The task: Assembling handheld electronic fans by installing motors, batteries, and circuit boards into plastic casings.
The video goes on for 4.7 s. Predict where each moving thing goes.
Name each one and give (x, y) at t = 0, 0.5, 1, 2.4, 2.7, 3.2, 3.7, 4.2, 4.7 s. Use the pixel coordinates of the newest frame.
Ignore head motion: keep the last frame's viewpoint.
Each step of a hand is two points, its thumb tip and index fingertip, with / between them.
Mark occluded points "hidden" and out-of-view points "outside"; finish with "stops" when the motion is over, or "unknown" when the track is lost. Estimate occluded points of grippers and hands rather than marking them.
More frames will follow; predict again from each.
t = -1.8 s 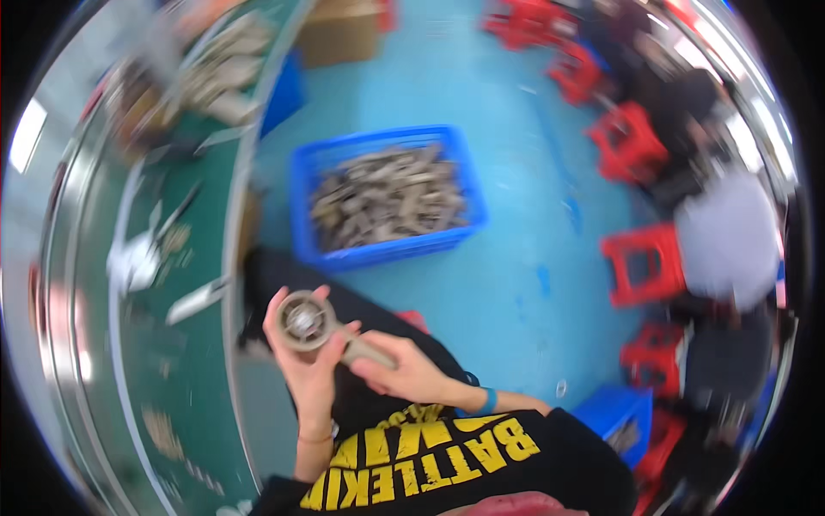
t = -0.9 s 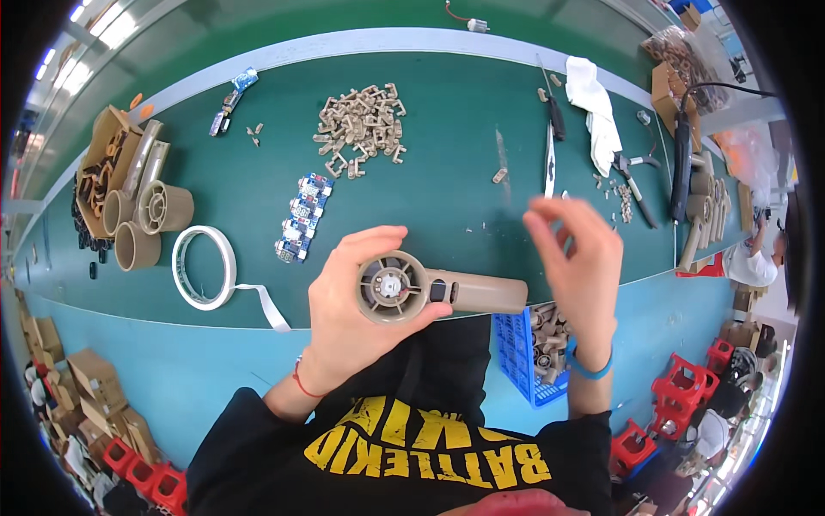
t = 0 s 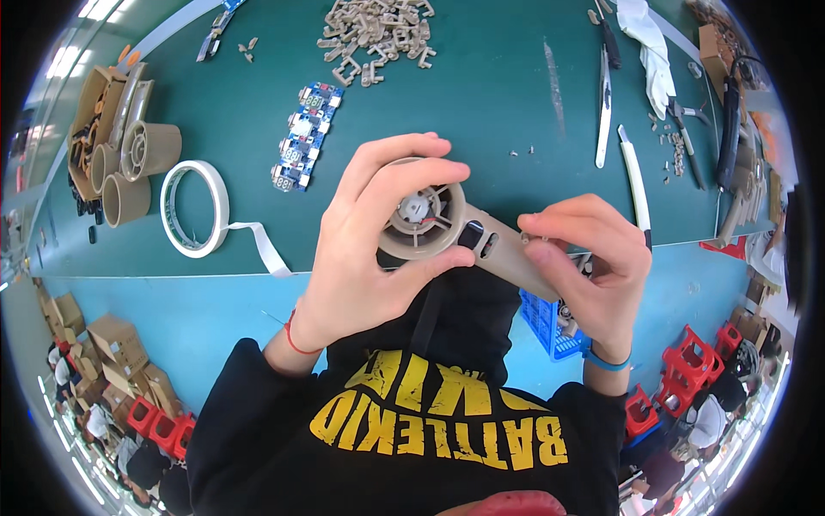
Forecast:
beige handheld fan: (467, 230) (465, 231) (469, 234) (471, 239) (474, 236) (474, 238) (472, 237) (469, 246) (522, 211)
small beige plastic button: (526, 237) (515, 244) (521, 238) (487, 259) hidden hidden hidden hidden hidden
left hand: (466, 260)/(454, 169) (466, 258)/(461, 174) (467, 261)/(464, 179) (472, 262)/(470, 180) (471, 262)/(470, 180) (470, 263)/(472, 180) (467, 261)/(470, 181) (468, 276)/(468, 189) (452, 248)/(429, 118)
right hand: (530, 255)/(530, 225) (532, 252)/(534, 241) (523, 253)/(516, 213) (518, 264)/(496, 253) (523, 265)/(494, 251) (494, 245)/(477, 225) (488, 250)/(460, 222) (481, 272)/(461, 232) (514, 256)/(510, 198)

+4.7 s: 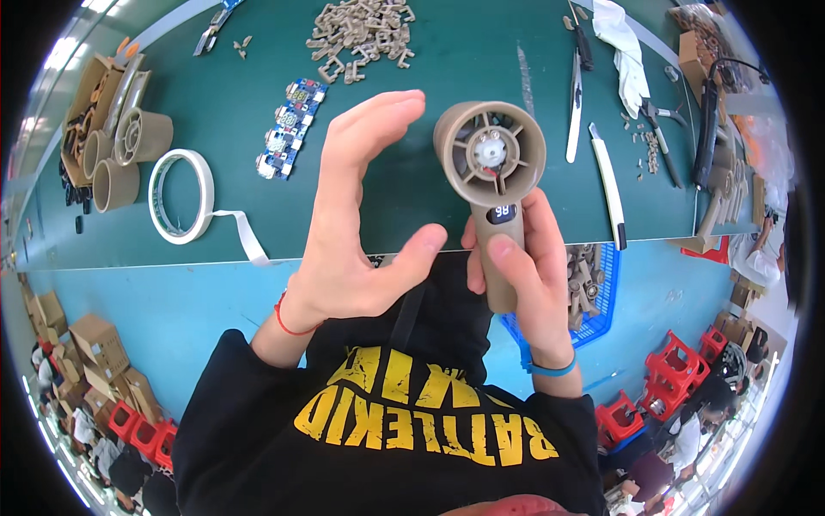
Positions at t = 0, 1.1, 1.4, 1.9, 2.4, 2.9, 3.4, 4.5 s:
beige handheld fan: (496, 200) (556, 201) (610, 251) (641, 268) (634, 255) (633, 260) (694, 268) hidden
left hand: (428, 232)/(407, 104) (411, 212)/(420, 121) (451, 237)/(490, 176) (499, 246)/(550, 202) (488, 235)/(529, 188) (484, 234)/(524, 190) (533, 261)/(567, 240) (502, 253)/(523, 242)
right hand: (489, 242)/(485, 188) (576, 227)/(538, 195) (630, 260)/(594, 239) (634, 290)/(630, 247) (641, 277)/(627, 236) (643, 276)/(623, 247) (702, 280)/(692, 258) (499, 238)/(515, 240)

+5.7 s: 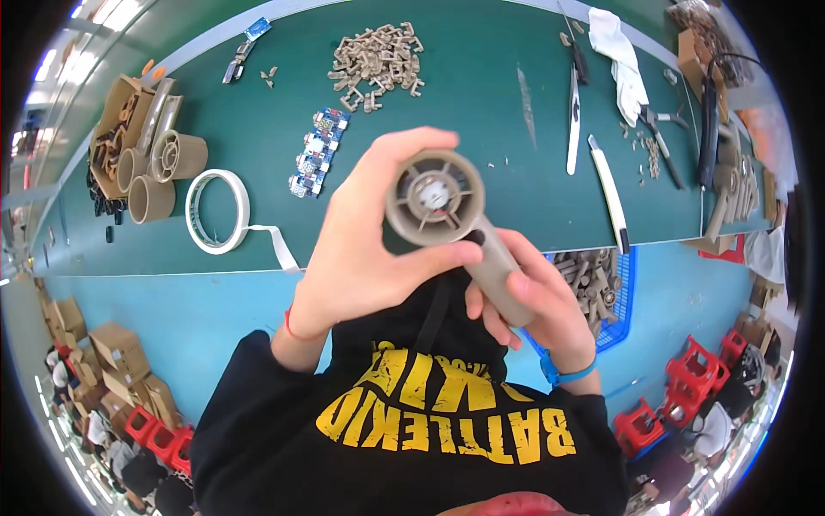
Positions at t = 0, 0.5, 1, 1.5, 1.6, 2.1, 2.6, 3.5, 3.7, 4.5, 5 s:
beige handheld fan: (464, 232) (495, 246) (502, 254) (504, 322) (517, 307) (489, 300) (481, 305) (498, 311) (497, 310) (500, 296) (479, 282)
black electric screwdriver: (709, 134) (709, 134) (709, 134) (708, 112) (713, 129) (707, 252) (625, 279) (640, 301) (639, 298) (650, 269) (653, 190)
left hand: (467, 258)/(452, 147) (470, 262)/(497, 220) (482, 269)/(500, 234) (528, 344)/(531, 333) (535, 337)/(538, 322) (520, 326)/(513, 317) (512, 323)/(500, 315) (521, 329)/(501, 321) (520, 326)/(499, 320) (529, 312)/(509, 308) (509, 206)/(511, 186)
right hand: (524, 253)/(472, 251) (532, 269)/(515, 237) (527, 276)/(521, 235) (695, 117)/(710, 122) (701, 124)/(718, 135) (776, 205)/(765, 200) (734, 245)/(726, 247) (733, 300)/(725, 315) (729, 296)/(719, 312) (738, 260)/(725, 281) (729, 212)/(693, 164)

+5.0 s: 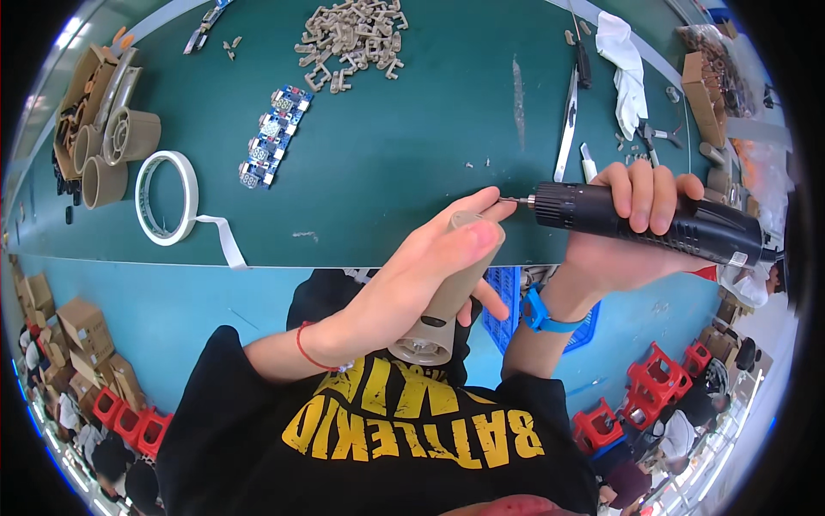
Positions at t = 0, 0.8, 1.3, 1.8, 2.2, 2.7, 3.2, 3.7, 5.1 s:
beige handheld fan: (441, 297) (440, 298) (412, 269) (542, 65) (555, 78) (547, 69) stops
beige handheld fan: hidden hidden hidden hidden hidden hidden (478, 338) (435, 328) (436, 309)
black electric screwdriver: (651, 219) (664, 221) (720, 230) (704, 200) (704, 200) (704, 200) (704, 200) (725, 219) (653, 332)
left hand: (484, 221)/(487, 189) (484, 215)/(483, 178) (512, 292)/(445, 247) (582, 112)/(542, 81) (572, 113)/(589, 79) (591, 309)/(627, 286) (513, 366)/(505, 347) (456, 343)/(437, 350) (486, 322)/(502, 304)
right hand: (725, 254)/(699, 199) (731, 265)/(714, 187) (757, 239)/(715, 182) (715, 188)/(712, 185) (723, 244)/(724, 244) (758, 334)/(763, 329) (719, 192)/(724, 199) (756, 213)/(751, 183) (741, 353)/(766, 302)

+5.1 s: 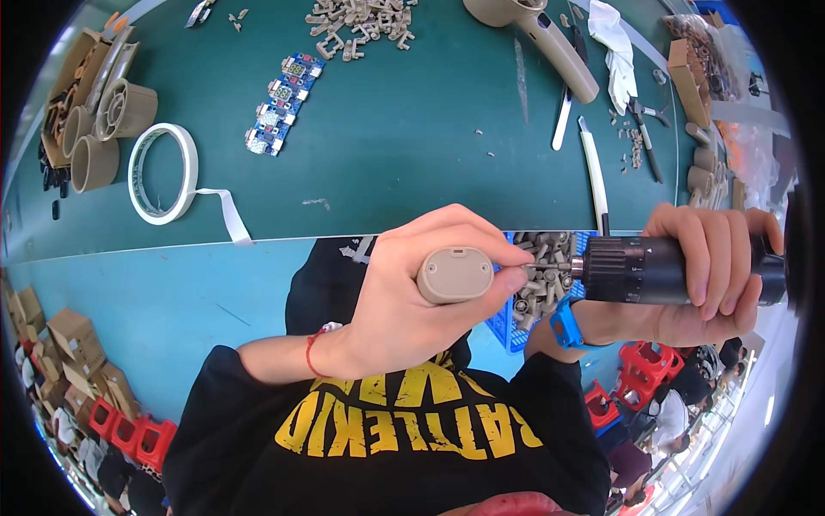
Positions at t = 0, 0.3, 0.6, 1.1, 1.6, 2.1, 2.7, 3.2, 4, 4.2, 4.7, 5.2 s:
beige handheld fan: (454, 276) (460, 277) (466, 283) (461, 300) (428, 300) (433, 298) (426, 301) (427, 306) (415, 297) (410, 291) (438, 234) (465, 283)
black electric screwdriver: (677, 271) (677, 294) (673, 300) (669, 328) (659, 327) (661, 322) (660, 329) (660, 325) (659, 210) (640, 152) (677, 246) (665, 282)
left hand: (505, 286)/(522, 265) (507, 285)/(522, 267) (511, 297)/(524, 272) (495, 316)/(472, 308) (495, 330)/(475, 320) (502, 326)/(482, 316) (502, 328)/(482, 320) (502, 333)/(477, 324) (472, 311)/(450, 322) (471, 301)/(451, 312) (502, 258)/(508, 223) (499, 283)/(506, 265)
right hand: (753, 293)/(768, 247) (746, 332)/(769, 282) (738, 356)/(766, 304) (741, 361)/(730, 352) (727, 386)/(722, 354) (729, 378)/(727, 359) (729, 367)/(725, 362) (743, 365)/(747, 359) (766, 278)/(743, 203) (744, 244)/(695, 115) (766, 272)/(758, 254) (749, 317)/(750, 303)

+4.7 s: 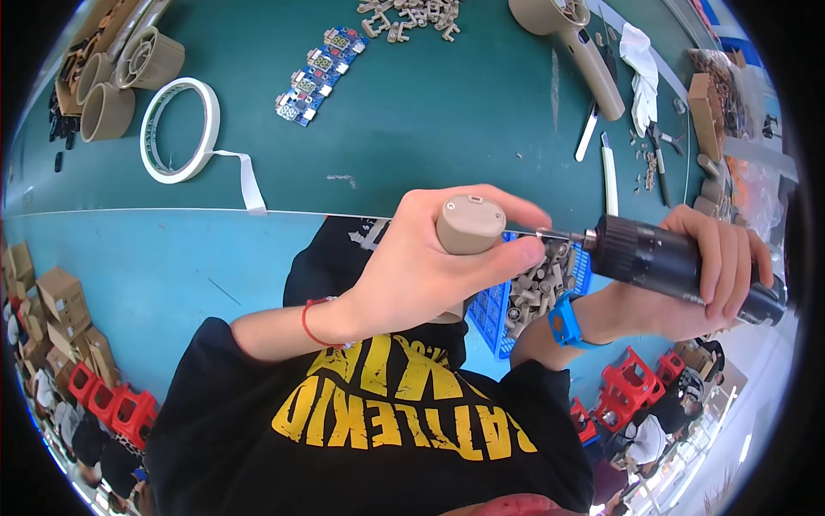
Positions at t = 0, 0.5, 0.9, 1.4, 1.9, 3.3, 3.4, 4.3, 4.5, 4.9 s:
beige handheld fan: (467, 227) (486, 279) (486, 290) (489, 297) (492, 304) (639, 303) (639, 305) hidden hidden hidden
black electric screwdriver: (683, 268) (670, 301) (678, 335) (655, 342) (654, 347) (701, 203) stops
left hand: (528, 258)/(535, 225) (519, 283)/(529, 265) (520, 309)/(516, 288) (509, 308)/(501, 297) (511, 318)/(502, 307) (651, 345)/(638, 332) (623, 349)/(625, 341) (587, 256)/(598, 254) (601, 268)/(614, 269) (564, 269)/(582, 269)
right hand: (763, 301)/(758, 281) (746, 338)/(748, 325) (739, 369)/(738, 370) (728, 394)/(734, 383) (741, 393)/(724, 404) (625, 301)/(619, 261) (631, 302)/(630, 278) (699, 258)/(707, 256) (709, 264)/(714, 256) (634, 165)/(644, 136)

